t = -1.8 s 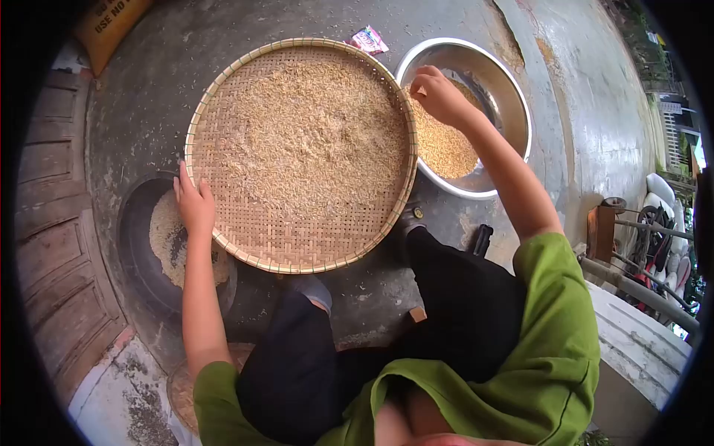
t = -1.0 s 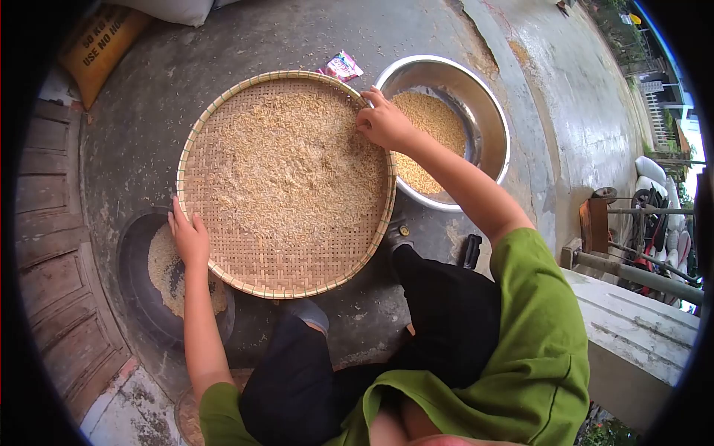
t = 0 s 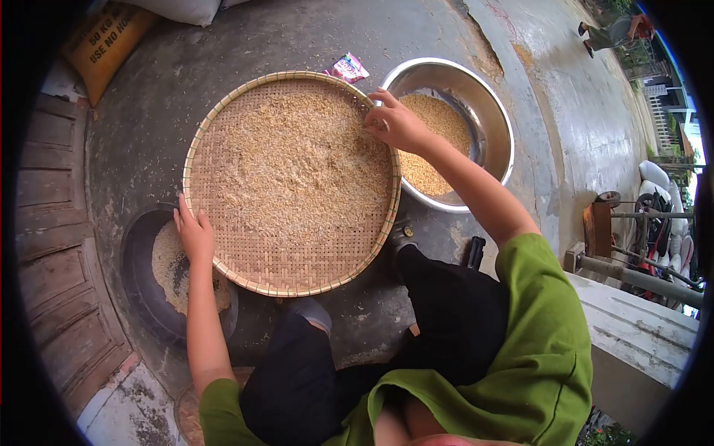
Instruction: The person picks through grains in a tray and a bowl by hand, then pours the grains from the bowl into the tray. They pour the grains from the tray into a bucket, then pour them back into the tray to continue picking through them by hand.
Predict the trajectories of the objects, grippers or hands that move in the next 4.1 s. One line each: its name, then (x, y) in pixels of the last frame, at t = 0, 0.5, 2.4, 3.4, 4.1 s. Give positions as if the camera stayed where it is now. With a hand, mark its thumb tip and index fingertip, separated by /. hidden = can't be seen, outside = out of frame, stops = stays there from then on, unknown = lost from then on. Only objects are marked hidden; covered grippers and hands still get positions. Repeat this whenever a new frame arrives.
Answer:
right hand: (372, 129)/(372, 119) (362, 146)/(358, 132) (362, 126)/(359, 118) (409, 118)/(409, 117) (348, 99)/(342, 94)

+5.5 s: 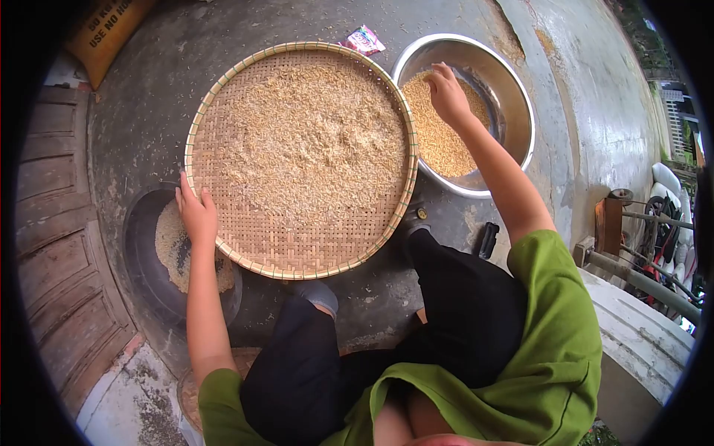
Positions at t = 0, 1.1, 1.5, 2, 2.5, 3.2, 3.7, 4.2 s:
right hand: (430, 82)/(426, 79) (358, 68)/(353, 67) (367, 67)/(366, 65) (430, 98)/(432, 92) (374, 72)/(365, 69) (369, 74)/(361, 73) (367, 72)/(363, 70) (428, 83)/(428, 80)

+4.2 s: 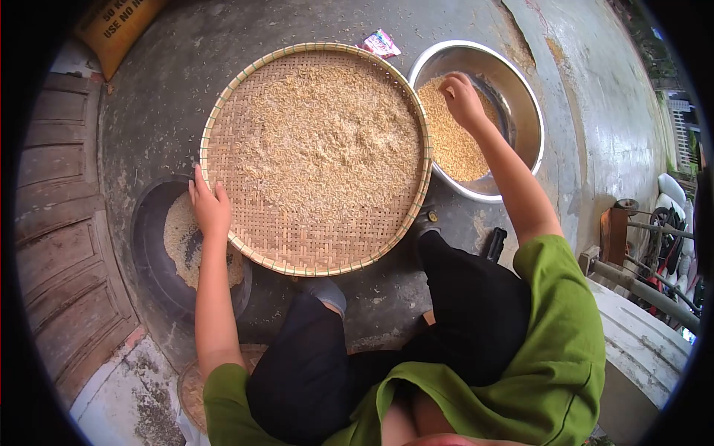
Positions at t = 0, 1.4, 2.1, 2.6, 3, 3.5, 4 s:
right hand: (443, 88)/(443, 86) (401, 97)/(400, 97) (410, 94)/(408, 84) (386, 106)/(382, 100) (393, 102)/(394, 99) (438, 95)/(441, 94) (409, 105)/(412, 101)

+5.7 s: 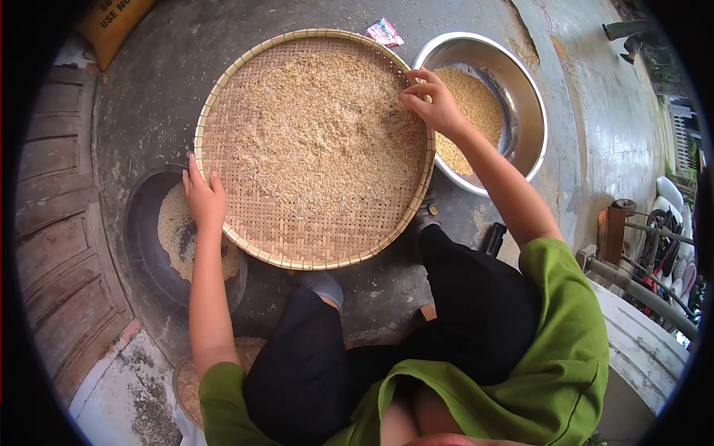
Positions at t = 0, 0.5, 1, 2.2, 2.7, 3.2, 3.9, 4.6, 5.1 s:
right hand: (405, 98)/(402, 95) (441, 87)/(447, 88) (410, 109)/(410, 100) (428, 100)/(431, 95) (411, 139)/(413, 131) (415, 123)/(417, 121) (434, 133)/(434, 124) (418, 145)/(419, 142) (451, 113)/(453, 111)

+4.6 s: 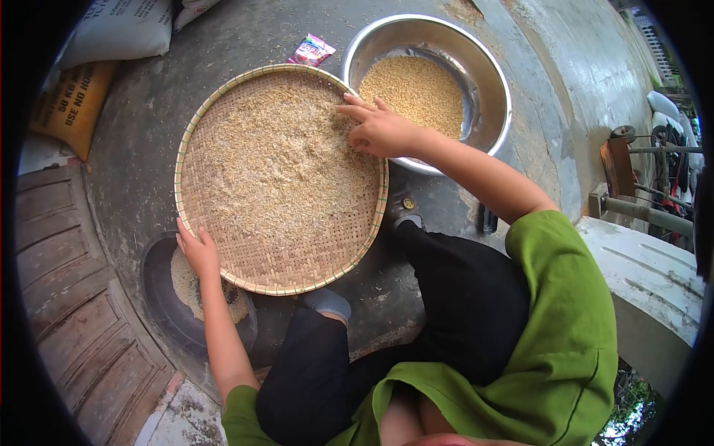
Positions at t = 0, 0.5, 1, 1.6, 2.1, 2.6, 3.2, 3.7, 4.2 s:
right hand: (362, 148)/(363, 145) (384, 106)/(386, 102) (378, 91)/(379, 89) (360, 138)/(359, 133) (359, 133)/(361, 131) (391, 92)/(391, 88) (335, 130)/(334, 126) (335, 129)/(331, 126) (348, 126)/(349, 122)

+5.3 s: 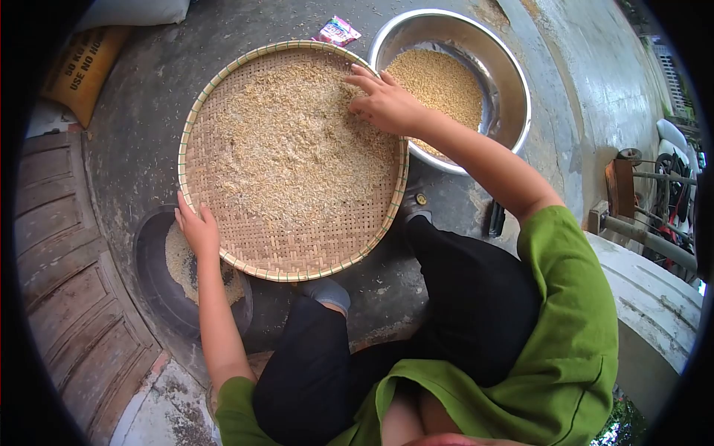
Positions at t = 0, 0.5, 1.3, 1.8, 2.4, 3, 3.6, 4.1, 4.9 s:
right hand: (363, 115)/(356, 109) (360, 114)/(359, 112) (407, 81)/(415, 81) (349, 102)/(348, 98) (351, 99)/(352, 96) (391, 86)/(388, 73) (319, 59)/(306, 55) (318, 65)/(315, 61) (346, 51)/(345, 47)

